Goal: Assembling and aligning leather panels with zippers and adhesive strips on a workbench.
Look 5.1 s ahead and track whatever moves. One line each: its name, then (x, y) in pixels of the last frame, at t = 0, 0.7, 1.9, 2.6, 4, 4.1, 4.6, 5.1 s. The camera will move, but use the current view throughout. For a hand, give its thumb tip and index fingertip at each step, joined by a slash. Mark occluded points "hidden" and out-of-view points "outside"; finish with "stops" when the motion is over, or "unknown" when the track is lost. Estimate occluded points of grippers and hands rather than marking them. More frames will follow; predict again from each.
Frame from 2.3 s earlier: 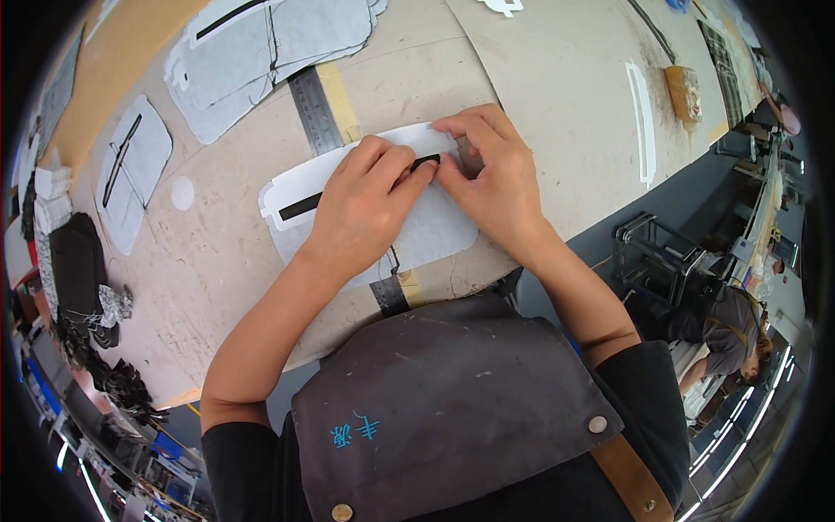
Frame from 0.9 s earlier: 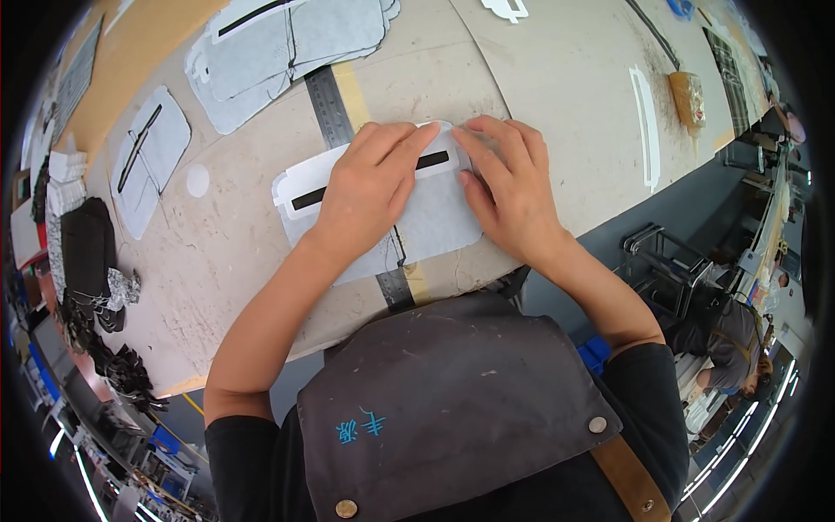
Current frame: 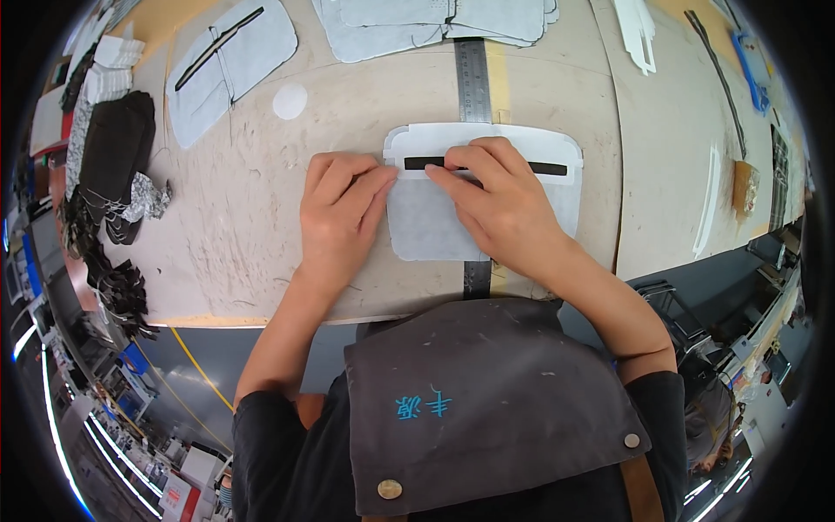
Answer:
grey zipper panel with white strip: (484, 193) (487, 191) (481, 189) (490, 194) outside stops
grey zipper panel: (231, 68) (231, 68) (231, 68) (231, 68) (245, 75) (347, 88) (488, 164) (492, 173)
left hand: (385, 183)/(391, 171) (391, 184)/(396, 171) (432, 159)/(437, 110) (409, 152)/(417, 139) (292, 73)/(299, 46) (384, 130)/(400, 99) (410, 138)/(409, 80) (407, 148)/(384, 96)
right hand: (467, 198)/(436, 171) (458, 194)/(417, 169) (526, 176)/(538, 120) (560, 190)/(559, 171) outside (534, 50)/(501, 52) (549, 134)/(550, 117) (489, 180)/(494, 127)

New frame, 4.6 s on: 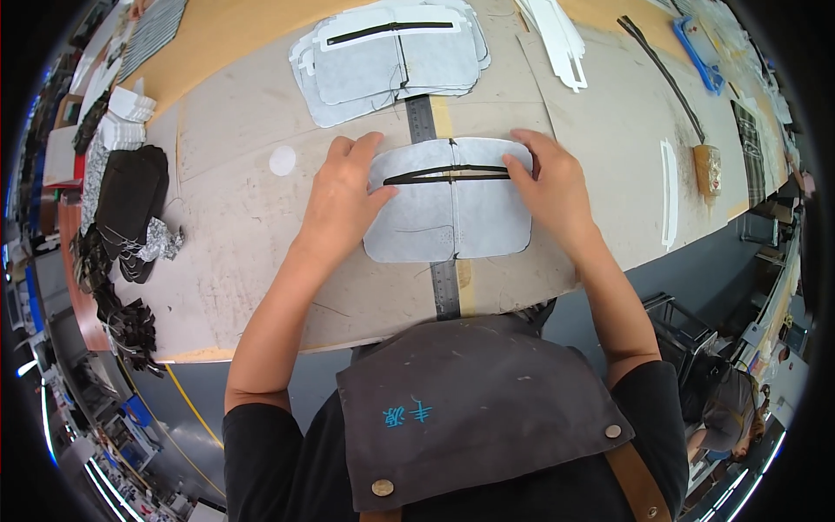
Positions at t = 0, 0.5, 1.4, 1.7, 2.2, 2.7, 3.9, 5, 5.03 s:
grey zipper panel: (449, 200) (453, 207) (448, 230) (447, 230) (451, 232) (446, 228) stops
left hand: (385, 188)/(379, 138) (382, 196)/(360, 153) (371, 218)/(374, 208) (441, 251)/(440, 194) (393, 264)/(373, 201) (441, 247)/(448, 190) (452, 270)/(451, 191) (628, 249)/(645, 230) (634, 250)/(649, 231)
right hand: (505, 167)/(504, 153) (456, 217)/(454, 169) (455, 250)/(447, 198) unknown

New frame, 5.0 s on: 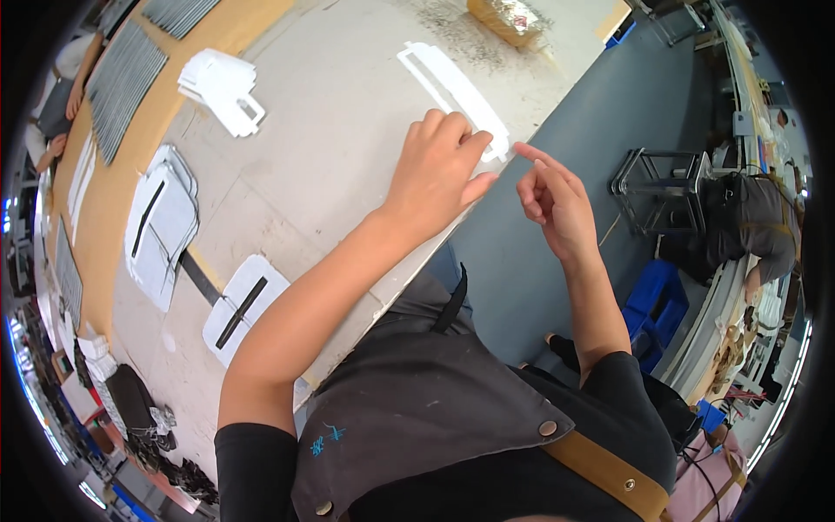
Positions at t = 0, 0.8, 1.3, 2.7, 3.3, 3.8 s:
white slotted adhesive strip: (458, 98) (410, 110) (236, 258) (243, 303) stops
left hand: (481, 183)/(480, 150) (399, 141)/(389, 140) (202, 294)/(203, 297) (233, 324)/(232, 329) stops
right hand: (537, 162)/(514, 147) (505, 136)/(512, 113) (324, 178)/(320, 169) (297, 242)/(307, 238) stops

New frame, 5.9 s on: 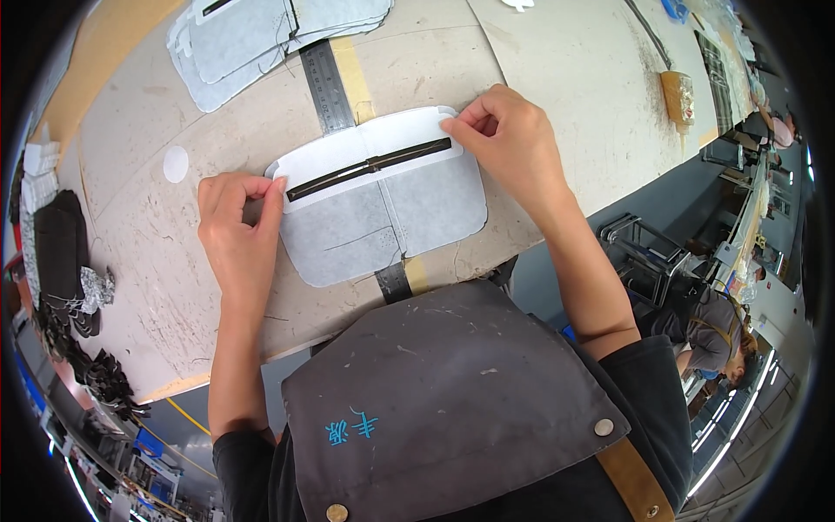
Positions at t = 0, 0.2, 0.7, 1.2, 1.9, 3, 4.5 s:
left hand: (277, 184)/(266, 191) (278, 183)/(267, 191) (277, 185)/(266, 193) (287, 233)/(293, 202) (367, 199)/(370, 184) (314, 209)/(309, 198) (300, 246)/(298, 212)
right hand: (449, 126)/(469, 130) (463, 123)/(480, 124) (483, 169)/(460, 142) (496, 179)/(475, 143) (452, 172)/(443, 152) (406, 191)/(392, 177) (458, 213)/(461, 136)

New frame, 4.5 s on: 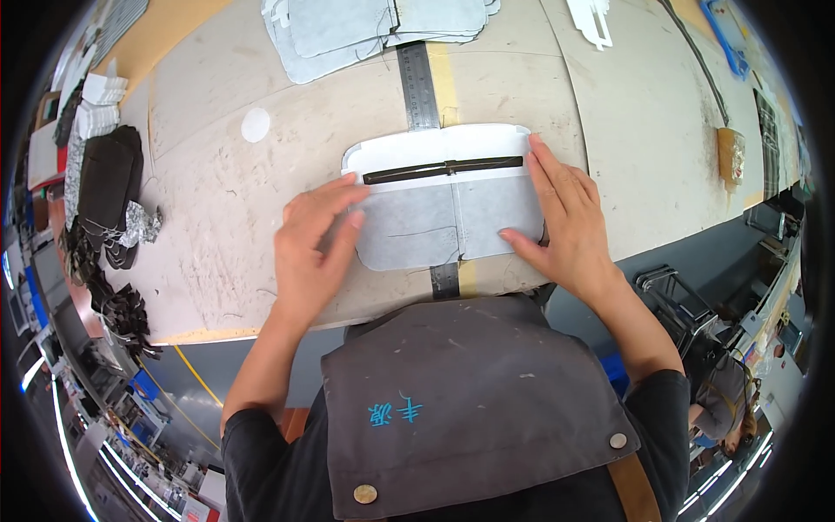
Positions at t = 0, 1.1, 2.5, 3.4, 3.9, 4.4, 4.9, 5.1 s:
grey zipper panel: (446, 196) (456, 189) (465, 195) (455, 193) stops
white slotted adhesive strip: (441, 151) (455, 138) (482, 158) (460, 141) stops
left hand: (360, 228)/(366, 196) (432, 162)/(435, 124) (459, 164)/(459, 154) (459, 118)/(437, 119) (458, 126)/(440, 122) stops
right hand: (514, 230)/(530, 157) (539, 163)/(536, 124) (482, 168)/(471, 135) (484, 192)/(473, 170) (483, 200)/(465, 175) (485, 203)/(463, 172) (484, 197)/(462, 168) (478, 198)/(453, 173)

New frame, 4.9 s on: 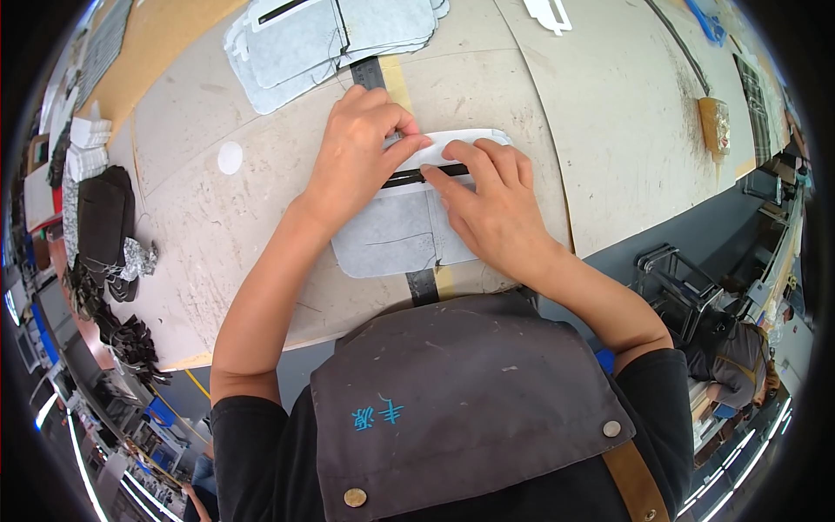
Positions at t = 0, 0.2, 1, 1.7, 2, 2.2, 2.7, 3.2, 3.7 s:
left hand: (422, 141)/(406, 136) (423, 139)/(407, 134) (372, 160)/(365, 148) (424, 216)/(429, 150) (416, 234)/(406, 157) (391, 234)/(370, 163) (399, 231)/(402, 188) (418, 238)/(430, 199) (406, 233)/(420, 198)
right hand: (459, 201)/(432, 175) (452, 202)/(424, 181) (452, 198)/(422, 167) (448, 196)/(432, 149) (451, 209)/(442, 147) (464, 208)/(463, 141) (485, 208)/(477, 157) (465, 229)/(442, 203) (507, 216)/(488, 180)

